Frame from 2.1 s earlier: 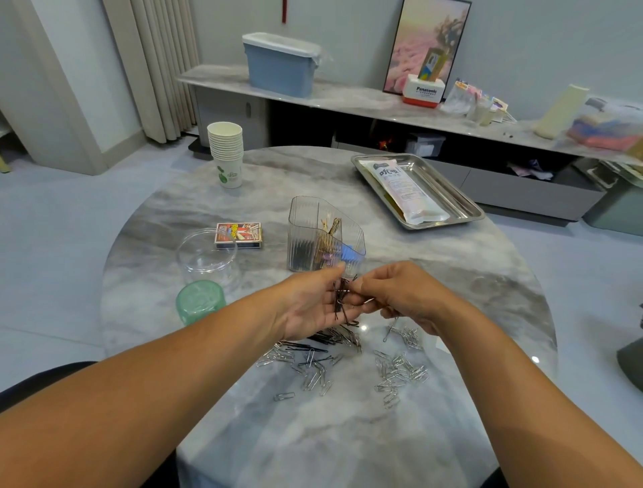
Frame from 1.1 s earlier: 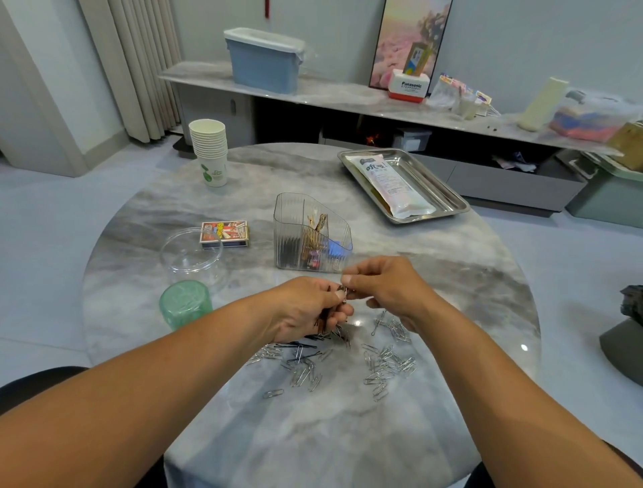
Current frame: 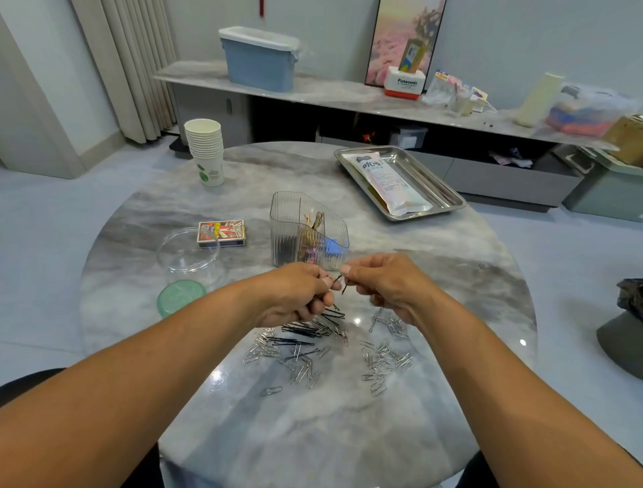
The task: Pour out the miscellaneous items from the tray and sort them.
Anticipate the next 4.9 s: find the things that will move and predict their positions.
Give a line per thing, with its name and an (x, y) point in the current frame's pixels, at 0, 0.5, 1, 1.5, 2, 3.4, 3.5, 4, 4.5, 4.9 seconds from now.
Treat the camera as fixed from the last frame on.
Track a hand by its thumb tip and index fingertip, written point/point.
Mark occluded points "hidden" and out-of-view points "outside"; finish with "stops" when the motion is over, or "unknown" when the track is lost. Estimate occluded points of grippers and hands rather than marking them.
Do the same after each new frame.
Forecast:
small bunch of black bobby pins: hidden hidden (322, 299) (321, 291) (311, 293) (288, 239) (277, 210) hidden hidden hidden
left hand: (327, 282)/(336, 289) (320, 296)/(339, 295) (328, 255)/(344, 288) (327, 260)/(339, 280) (319, 259)/(330, 279) (302, 221)/(314, 220) (285, 199)/(296, 199) (294, 205)/(296, 211) (296, 299)/(302, 285) (284, 313)/(290, 318)
right hand: (339, 271)/(343, 272) (342, 278)/(347, 280) (331, 253)/(332, 264) (379, 321)/(389, 321) (379, 311)/(382, 298) (347, 249)/(345, 263) (340, 254)/(340, 268) (333, 281)/(332, 273) (342, 321)/(327, 318) (361, 326)/(350, 327)

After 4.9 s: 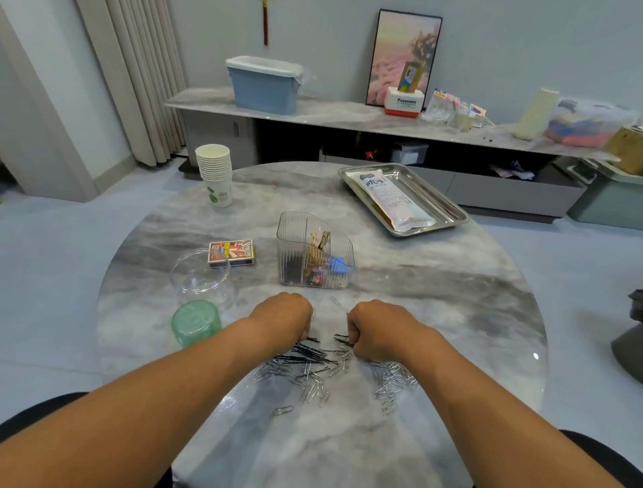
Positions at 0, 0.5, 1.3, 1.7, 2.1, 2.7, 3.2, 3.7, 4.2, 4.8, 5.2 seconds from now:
left hand: (293, 331)/(299, 337) (321, 311)/(332, 306) (332, 289)/(340, 296) (320, 284)/(329, 295) (302, 291)/(315, 293) (306, 267)/(324, 292) (312, 261)/(347, 302) (306, 260)/(335, 298) (327, 275)/(342, 300) (306, 280)/(317, 281) (286, 255)/(303, 273)
right hand: (369, 344)/(358, 344) (356, 322)/(359, 320) (343, 314)/(342, 308) (353, 324)/(352, 320) (371, 354)/(365, 337) (375, 353)/(382, 344) (350, 290)/(349, 301) (373, 337)/(379, 336) (336, 314)/(341, 320) (358, 313)/(364, 319) (305, 359)/(301, 333)

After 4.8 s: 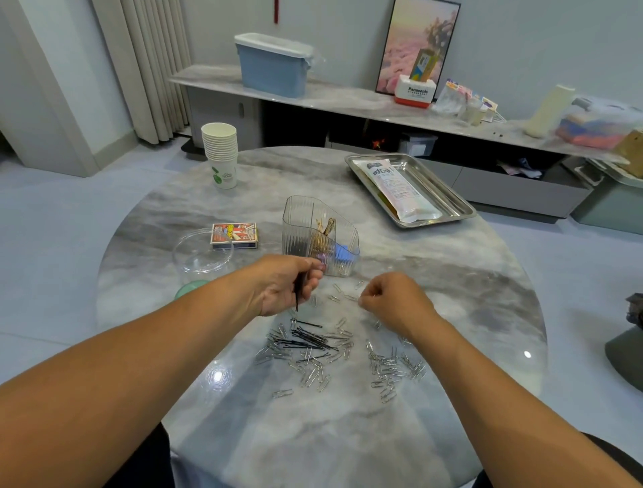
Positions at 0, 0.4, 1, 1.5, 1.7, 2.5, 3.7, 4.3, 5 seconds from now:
large bunch of black bobby pins: (307, 339) (307, 339) (313, 335) (353, 294) (338, 295) (329, 294) (308, 286) (296, 288) (292, 286)
left hand: (311, 265)/(322, 267) (292, 239)/(309, 258) (292, 238)/(309, 260) (316, 252)/(331, 279) (343, 264)/(349, 282) (328, 282)/(342, 285) (305, 248)/(330, 281) (291, 245)/(317, 275) (291, 244)/(309, 273)
right hand: (362, 301)/(367, 308) (306, 343)/(303, 318) (323, 341)/(332, 330) (347, 299)/(352, 301) (345, 298)/(350, 300) (345, 292)/(347, 295) (397, 326)/(397, 333) (345, 286)/(338, 277) (351, 301)/(349, 303)

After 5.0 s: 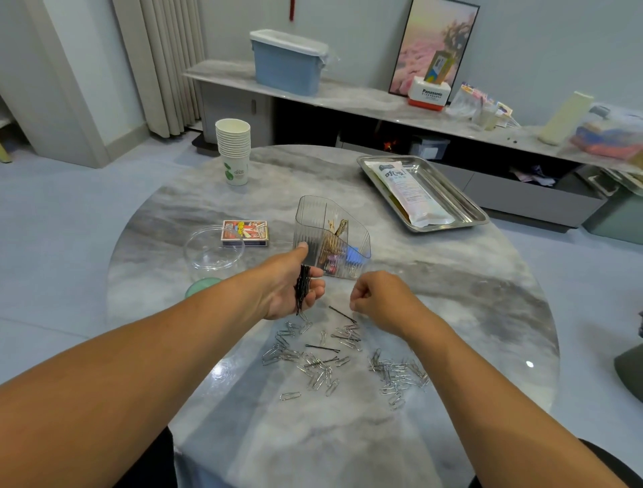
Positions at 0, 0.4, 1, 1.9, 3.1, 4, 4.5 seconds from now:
large bunch of black bobby pins: (302, 287) (303, 287) (312, 292) (301, 296) (298, 292) (300, 294) (326, 276)
left hand: (303, 244)/(320, 274) (304, 244)/(320, 275) (310, 248)/(336, 283) (305, 252)/(323, 287) (300, 248)/(319, 282) (313, 258)/(320, 280) (309, 237)/(351, 267)
right hand: (361, 304)/(359, 307) (341, 318)/(344, 316) (328, 275)/(323, 283) (338, 317)/(342, 318) (343, 349)/(352, 342) (365, 288)/(348, 289) (337, 257)/(334, 271)

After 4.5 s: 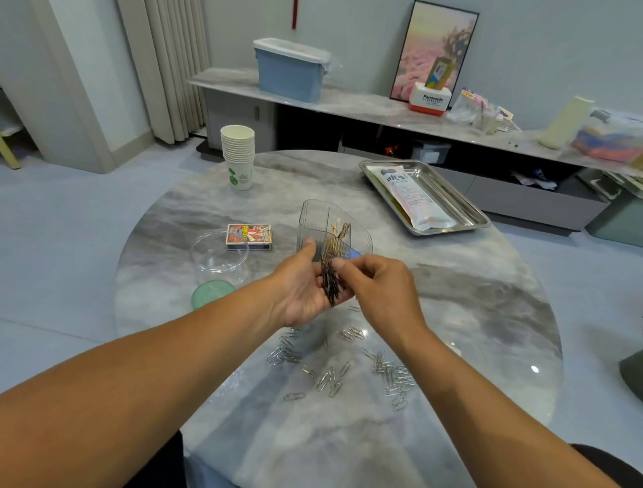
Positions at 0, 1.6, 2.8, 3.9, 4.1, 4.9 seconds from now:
clear ribbed desk organizer: (334, 234) (334, 234) (334, 234) (321, 234) (329, 239) (362, 259)
large bunch of black bobby pins: (330, 279) (303, 229) (313, 230) hidden hidden hidden
left hand: (313, 240)/(354, 269) (316, 216)/(323, 207) (318, 209)/(318, 211) (325, 192)/(321, 193) (329, 192)/(324, 200) (303, 292)/(308, 272)
right hand: (340, 259)/(337, 273) (360, 264)/(350, 275) (394, 256)/(390, 267) (340, 230)/(342, 231) (366, 218)/(365, 227) (377, 243)/(401, 235)

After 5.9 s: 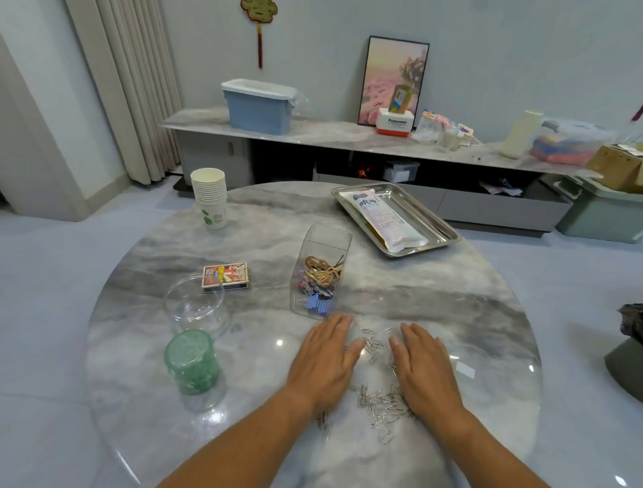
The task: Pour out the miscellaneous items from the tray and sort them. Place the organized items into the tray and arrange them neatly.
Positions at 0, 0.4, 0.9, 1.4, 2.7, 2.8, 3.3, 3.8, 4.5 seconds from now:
clear round plastic bowl: (195, 305) (195, 305) (195, 305) (195, 305) (199, 307) (201, 318) (258, 390) (298, 351) (282, 358)
pile of silver paper clips: (380, 402) (366, 403) (373, 390) (353, 386) (335, 404) (332, 406) (323, 400) (342, 388) (370, 371)
left hand: (360, 337)/(350, 310) (358, 342)/(359, 315) (349, 369)/(339, 334) (317, 324)/(308, 288) (227, 317)/(189, 278) (229, 324)/(187, 287) (286, 415)/(230, 349) (316, 373)/(274, 318) (309, 368)/(268, 316)
right hand: (395, 338)/(402, 323) (369, 345)/(362, 325) (412, 363)/(396, 340) (357, 314)/(354, 303) (321, 378)/(312, 354) (316, 386)/(307, 357) (301, 409)/(310, 379) (326, 350)/(337, 359) (286, 312)/(296, 328)

